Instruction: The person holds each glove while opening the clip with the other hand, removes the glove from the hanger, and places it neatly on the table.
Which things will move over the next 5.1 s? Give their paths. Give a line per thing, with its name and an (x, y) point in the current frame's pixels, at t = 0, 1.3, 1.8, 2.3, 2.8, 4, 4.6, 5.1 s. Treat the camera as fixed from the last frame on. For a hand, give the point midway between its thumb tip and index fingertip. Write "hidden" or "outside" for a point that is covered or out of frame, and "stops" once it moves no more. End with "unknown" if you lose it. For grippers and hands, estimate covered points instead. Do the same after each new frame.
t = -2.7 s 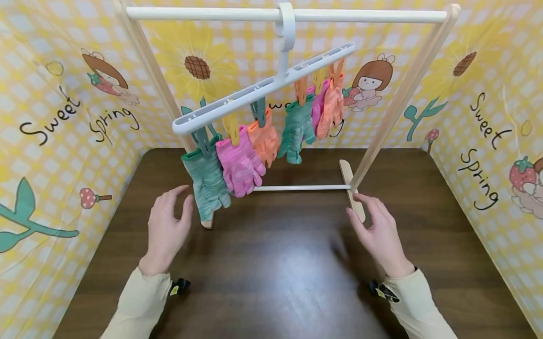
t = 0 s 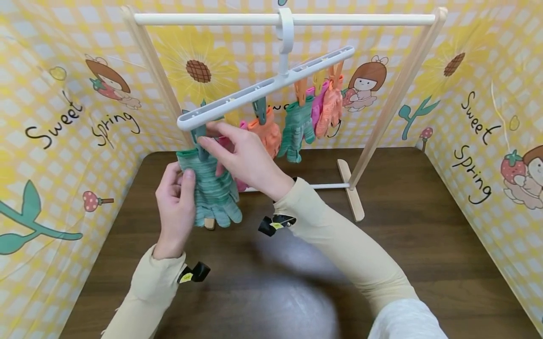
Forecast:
green knit glove: (210, 188) (218, 190) (215, 193) (209, 196) (206, 196) (183, 189) (165, 175) (162, 176)
left hand: (187, 166) (198, 172) (195, 179) (190, 182) (187, 184) (170, 182) (153, 171) (148, 170)
right hand: (193, 136) (196, 129) (199, 130) (206, 138) (234, 146) (297, 184) (303, 190) (302, 192)

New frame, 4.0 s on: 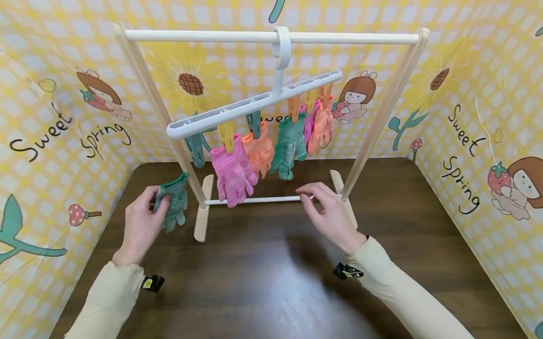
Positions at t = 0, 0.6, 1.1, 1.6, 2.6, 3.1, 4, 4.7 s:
green knit glove: (173, 201) (154, 186) (151, 186) (169, 196) (151, 209) (149, 215) stops
left hand: (161, 193) (144, 182) (138, 181) (153, 199) (161, 215) (166, 218) (163, 219) (188, 206)
right hand: (289, 195) (296, 201) (295, 203) (294, 205) (294, 207) (293, 208) (291, 209) (282, 199)

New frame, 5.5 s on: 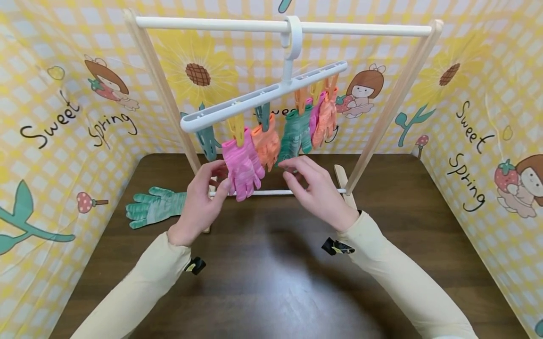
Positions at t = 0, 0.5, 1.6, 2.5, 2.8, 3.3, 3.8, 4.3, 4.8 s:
pink knit glove: (243, 166) (242, 165) (245, 174) (246, 172) (245, 174) (245, 181) (244, 186) (242, 192) (245, 199)
left hand: (222, 172) (234, 160) (230, 160) (234, 166) (234, 166) (235, 176) (233, 183) (234, 187) (237, 196)
right hand: (272, 171) (254, 146) (234, 131) (228, 125) (227, 123) (228, 124) (233, 128) (247, 137) (268, 160)

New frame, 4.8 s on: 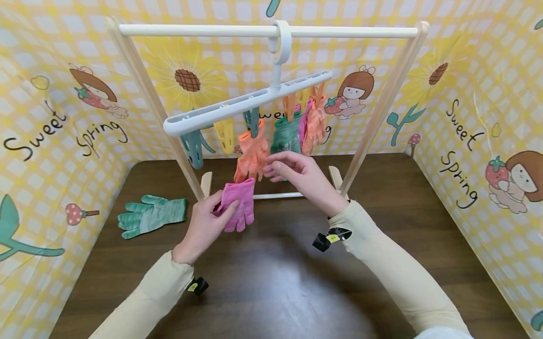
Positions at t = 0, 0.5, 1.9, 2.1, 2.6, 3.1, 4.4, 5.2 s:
pink knit glove: (238, 204) (241, 207) (256, 215) (256, 215) (251, 222) stops
left hand: (230, 202) (232, 208) (242, 215) (244, 218) (248, 225) (246, 224) (232, 195) (237, 164)
right hand: (260, 164) (282, 180) (309, 200) (308, 201) (306, 202) (304, 199) (299, 185) (283, 163)

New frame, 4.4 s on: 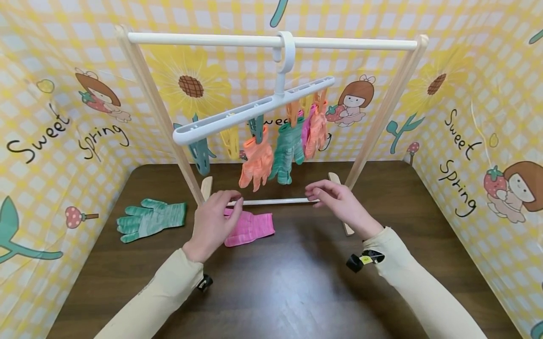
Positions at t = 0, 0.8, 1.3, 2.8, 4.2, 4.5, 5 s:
orange knit glove: (257, 160) (257, 160) (257, 159) (260, 165) (260, 177) (259, 179) (261, 182)
left hand: (233, 199) (238, 169) (249, 158) (250, 166) (249, 184) stops
right hand: (300, 190) (284, 169) (273, 139) (247, 120) (250, 122) (253, 123) (260, 131)

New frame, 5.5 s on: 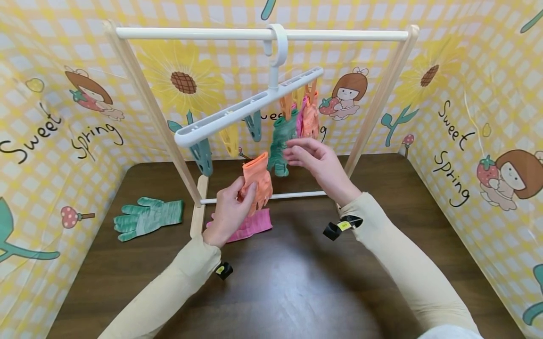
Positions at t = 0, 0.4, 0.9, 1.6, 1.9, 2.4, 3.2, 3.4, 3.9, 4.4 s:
orange knit glove: (258, 181) (261, 183) (271, 186) (293, 186) (306, 191) (312, 208) (306, 213) stops
left hand: (245, 190) (245, 195) (259, 193) (279, 193) (289, 198) (295, 213) (302, 225) (301, 225) (296, 224) (297, 213)
right hand: (280, 148) (299, 162) (315, 176) (329, 186) (332, 188) (334, 194) (335, 200) (335, 201) (333, 203) (328, 200)

